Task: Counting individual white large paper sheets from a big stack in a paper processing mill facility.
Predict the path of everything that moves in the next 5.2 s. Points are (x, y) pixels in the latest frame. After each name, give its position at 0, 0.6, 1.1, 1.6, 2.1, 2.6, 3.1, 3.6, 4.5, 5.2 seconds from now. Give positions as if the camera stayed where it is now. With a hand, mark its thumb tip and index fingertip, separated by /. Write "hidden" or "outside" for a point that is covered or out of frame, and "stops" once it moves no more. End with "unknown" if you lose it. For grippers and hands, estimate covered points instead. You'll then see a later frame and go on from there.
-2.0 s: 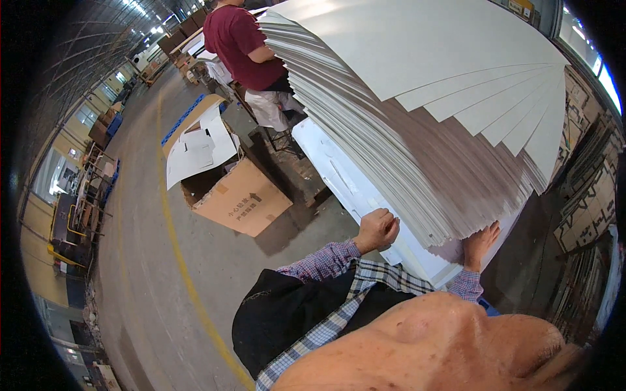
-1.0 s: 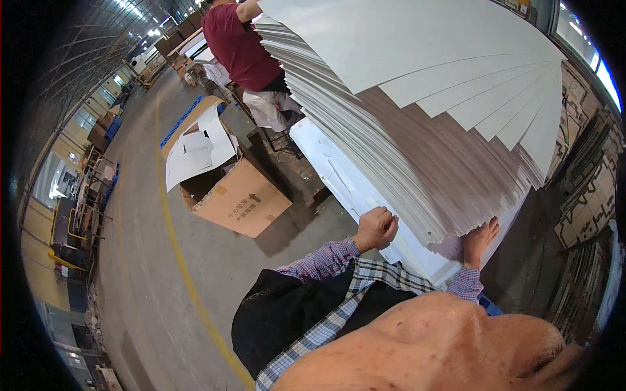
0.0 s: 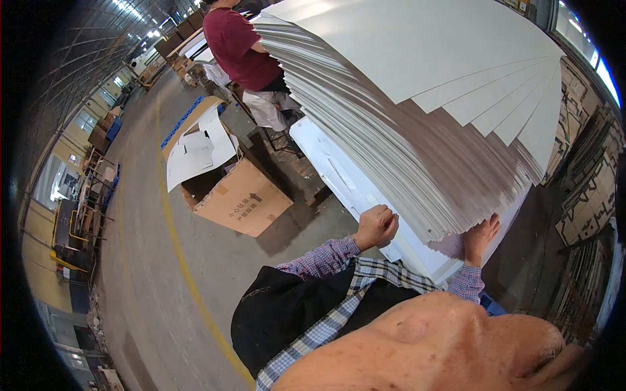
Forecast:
fanned bunch of large white paper sheets: (440, 51) (440, 51) (440, 51) (440, 51) (440, 51) (448, 42) (443, 38) (443, 38) (445, 40) (444, 30)

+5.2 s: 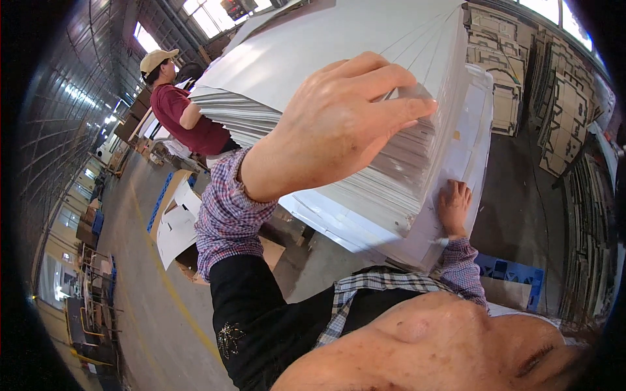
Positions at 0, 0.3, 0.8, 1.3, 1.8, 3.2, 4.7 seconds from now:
fanned bunch of large white paper sheets: (347, 41) (352, 40) (352, 40) (351, 41) (348, 43) (347, 48) (310, 69)
left hand: (394, 117)/(418, 100) (375, 119)/(395, 104) (373, 100)/(391, 85) (371, 101)/(362, 94) (356, 108)/(360, 96) (340, 104)/(349, 92) (404, 200)/(391, 191)

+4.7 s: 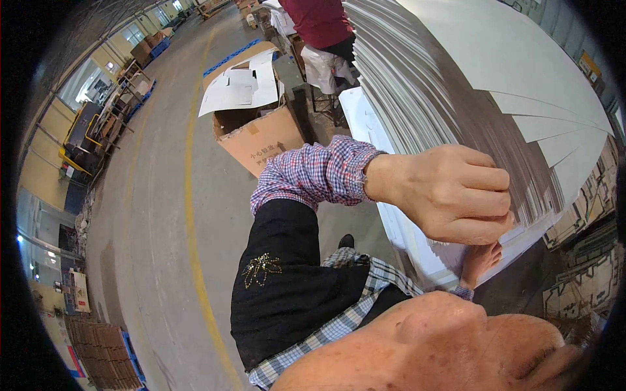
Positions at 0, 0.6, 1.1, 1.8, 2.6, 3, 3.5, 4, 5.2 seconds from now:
fanned bunch of large white paper sheets: (514, 64) (514, 64) (514, 64) (555, 87) (561, 92) (556, 89) (553, 86) (549, 84) (542, 69)
left hand: (492, 231)/(492, 215) (418, 170)/(440, 167) (499, 141)/(535, 135) (536, 187)/(555, 205) (540, 198)/(560, 200) (537, 190)/(553, 193) (527, 181)/(548, 183) (521, 180)/(547, 176) (506, 152)/(536, 144)
right hand: (479, 243)/(495, 237) (478, 258)/(490, 250) (485, 246)/(497, 244) (480, 244)/(492, 239) (480, 245)/(492, 241) (480, 244)/(492, 240) (480, 244)/(492, 241) (483, 244)/(492, 241) (526, 177)/(551, 156)

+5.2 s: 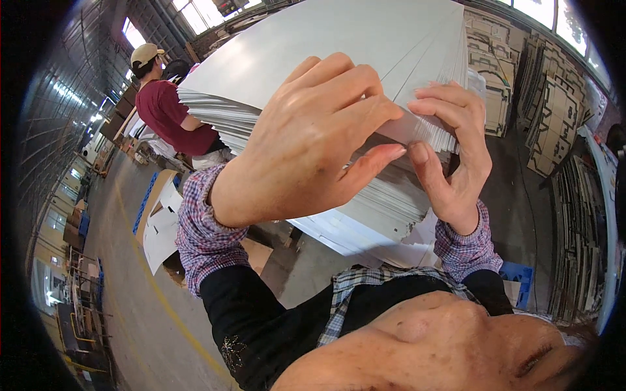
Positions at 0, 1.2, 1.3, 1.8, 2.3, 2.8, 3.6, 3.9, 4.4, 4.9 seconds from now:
left hand: (374, 146)/(391, 117) (364, 113)/(387, 105) (355, 113)/(379, 105) (375, 137)/(392, 118) (373, 124)/(390, 108) (361, 122)/(370, 112) (390, 125)/(396, 119) (390, 117)/(405, 112) (376, 138)/(391, 122) (394, 122)/(410, 110)
right hand: (410, 145)/(417, 106) (397, 148)/(406, 118) (397, 148)/(405, 117) (404, 152)/(414, 112) (405, 148)/(434, 103) (406, 148)/(412, 118) (406, 151)/(416, 122) (400, 149)/(410, 121) (413, 150)/(416, 117) (404, 150)/(416, 119)

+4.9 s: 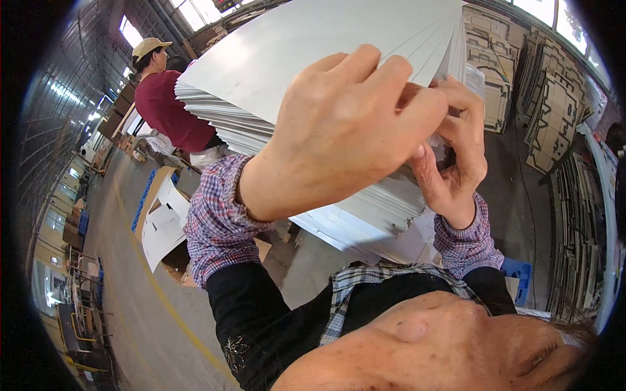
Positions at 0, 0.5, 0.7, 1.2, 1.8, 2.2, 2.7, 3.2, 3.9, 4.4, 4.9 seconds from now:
fanned bunch of large white paper sheets: (347, 34) (350, 39) (347, 40) (358, 32) (362, 33) (351, 37) (350, 35) (351, 39) (361, 30) (361, 32) (356, 38)
left hand: (390, 114)/(406, 103) (366, 132)/(382, 115) (366, 126)/(385, 110) (381, 107)/(392, 101) (379, 114)/(397, 108) (370, 132)/(385, 114) (393, 116)/(402, 108) (371, 133)/(386, 114) (387, 104)/(391, 100) (395, 112)/(411, 103) (376, 129)/(394, 110)
right hand: (400, 143)/(412, 111) (410, 142)/(415, 110) (410, 140)/(421, 105) (398, 145)/(410, 115) (398, 144)/(409, 117) (416, 141)/(415, 111) (404, 144)/(417, 114) (415, 143)/(417, 111) (401, 145)/(412, 114) (399, 145)/(408, 116) (412, 145)/(418, 109)

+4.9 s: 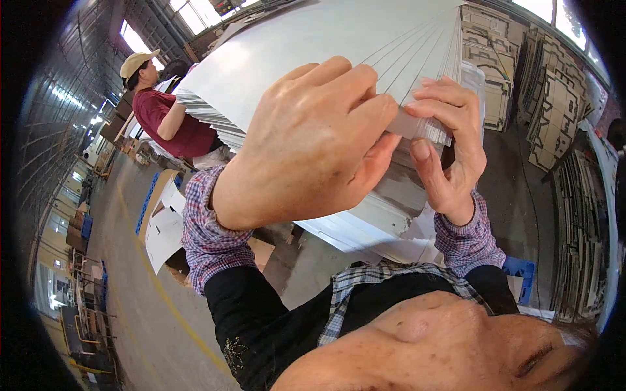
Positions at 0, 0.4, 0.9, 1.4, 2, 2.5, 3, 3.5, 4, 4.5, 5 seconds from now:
fanned bunch of large white paper sheets: (347, 39) (345, 39) (352, 41) (352, 39) (357, 42) (360, 46) (364, 48) (353, 52) (346, 55) (341, 56) (341, 51)
left hand: (369, 130)/(387, 110) (389, 115)/(399, 109) (371, 130)/(382, 118) (373, 121)/(389, 108) (390, 129)/(399, 118) (368, 143)/(383, 122) (319, 76)/(329, 53) (312, 80)/(327, 59) (279, 91)/(305, 66) (311, 136)/(332, 97) (375, 146)/(397, 123)
right hand: (406, 144)/(411, 108) (402, 145)/(414, 112) (416, 145)/(418, 113) (411, 142)/(439, 97) (403, 144)/(414, 115) (433, 136)/(426, 108) (408, 142)/(428, 100) (408, 145)/(417, 110) (411, 139)/(416, 108) (428, 138)/(424, 109) (408, 142)/(417, 107)

